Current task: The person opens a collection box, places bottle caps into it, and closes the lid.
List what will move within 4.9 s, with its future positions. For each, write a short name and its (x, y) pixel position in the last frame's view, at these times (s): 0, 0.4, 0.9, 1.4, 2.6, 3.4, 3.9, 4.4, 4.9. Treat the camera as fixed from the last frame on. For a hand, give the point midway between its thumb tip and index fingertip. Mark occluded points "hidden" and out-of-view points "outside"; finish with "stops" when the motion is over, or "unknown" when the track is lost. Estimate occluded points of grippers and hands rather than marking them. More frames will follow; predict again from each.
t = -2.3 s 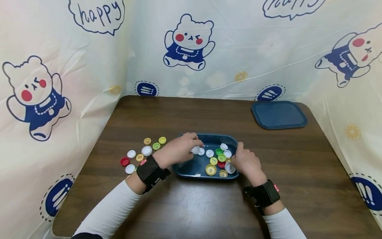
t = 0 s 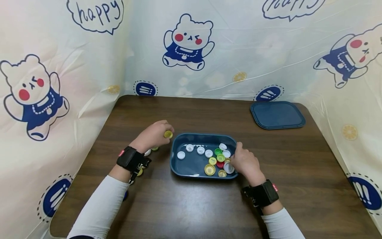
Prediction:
yellow bottle cap: (168, 134) (185, 143) (194, 154) stops
gold bottle cap: (146, 141) (146, 141) (146, 141) hidden (146, 141) (152, 137) (178, 141) (194, 151) (198, 159)
left hand: (165, 137) (182, 147) (188, 152) (177, 144) (141, 141) (148, 139) (175, 145) (192, 156) (198, 157)

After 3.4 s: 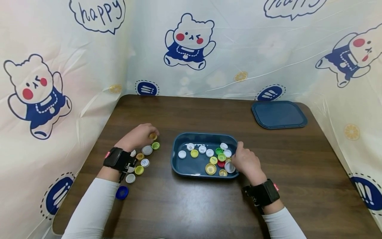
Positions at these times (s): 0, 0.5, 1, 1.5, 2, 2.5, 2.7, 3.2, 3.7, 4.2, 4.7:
gold bottle cap: (153, 136) (179, 141) (195, 151) (199, 158) stops
lime green bottle cap: (156, 146) (156, 146) (156, 146) (156, 146) (156, 146) (156, 145) (156, 145) (156, 145) (158, 143) (178, 143) (202, 151)
left hand: (150, 139) (176, 144) (193, 155) (199, 156) (193, 149) (167, 136) (159, 138) (156, 145) (156, 146) (176, 147) (200, 155)

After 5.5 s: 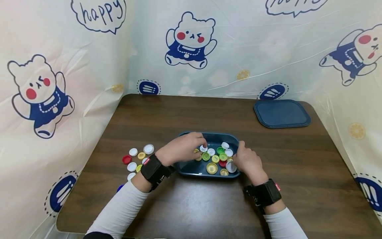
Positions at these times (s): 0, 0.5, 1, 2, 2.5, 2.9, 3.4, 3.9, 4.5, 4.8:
large white bottle cap: (149, 149) (149, 149) (149, 149) (159, 143) (183, 150) (190, 160) stops
left hand: (198, 152) (173, 143) (148, 147) (156, 146) (181, 152) (189, 154) (182, 150) (159, 143) (137, 149) (133, 151)

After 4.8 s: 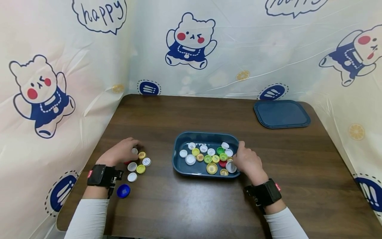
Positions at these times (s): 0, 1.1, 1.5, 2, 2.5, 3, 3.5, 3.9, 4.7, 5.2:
white bottle cap: (134, 151) (149, 143) (180, 148) (200, 159) (201, 165) stops
gold bottle cap: (142, 155) (142, 155) (142, 155) (142, 155) (142, 155) (142, 155) (142, 155) (142, 155) (166, 153) (190, 160)
left hand: (134, 151) (146, 147) (178, 153) (198, 163) (194, 160) (171, 149) (138, 152) (137, 157) (162, 155) (188, 163)

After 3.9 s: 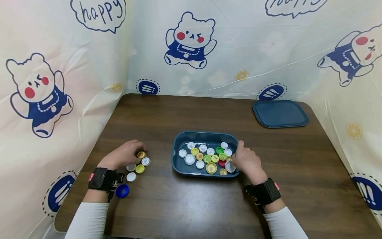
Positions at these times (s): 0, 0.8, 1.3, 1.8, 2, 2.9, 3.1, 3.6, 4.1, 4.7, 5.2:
gold bottle cap: (141, 155) (166, 152) (190, 159) (192, 170) stops
red bottle cap: (125, 160) (125, 160) (125, 160) (125, 160) (125, 160) (125, 160) (125, 158) (125, 155) (153, 147) (180, 153) (182, 164)
left hand: (136, 157) (161, 155) (187, 163) (186, 161) (182, 159) (130, 154) (127, 157) (123, 159) (152, 151) (178, 157) (176, 154)

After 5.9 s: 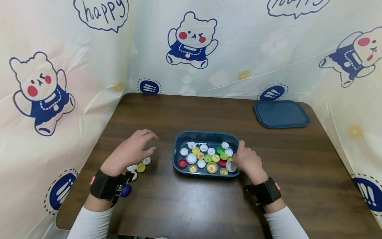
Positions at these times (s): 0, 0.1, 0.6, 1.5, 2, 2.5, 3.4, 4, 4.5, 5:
white bottle cap with printed code: (147, 161) (147, 161) (147, 161) (160, 151) (193, 143) (203, 145) stops
left hand: (150, 146) (144, 146) (141, 160) (157, 153) (191, 147) (201, 147) (174, 141) (134, 158) (129, 165) (130, 166)

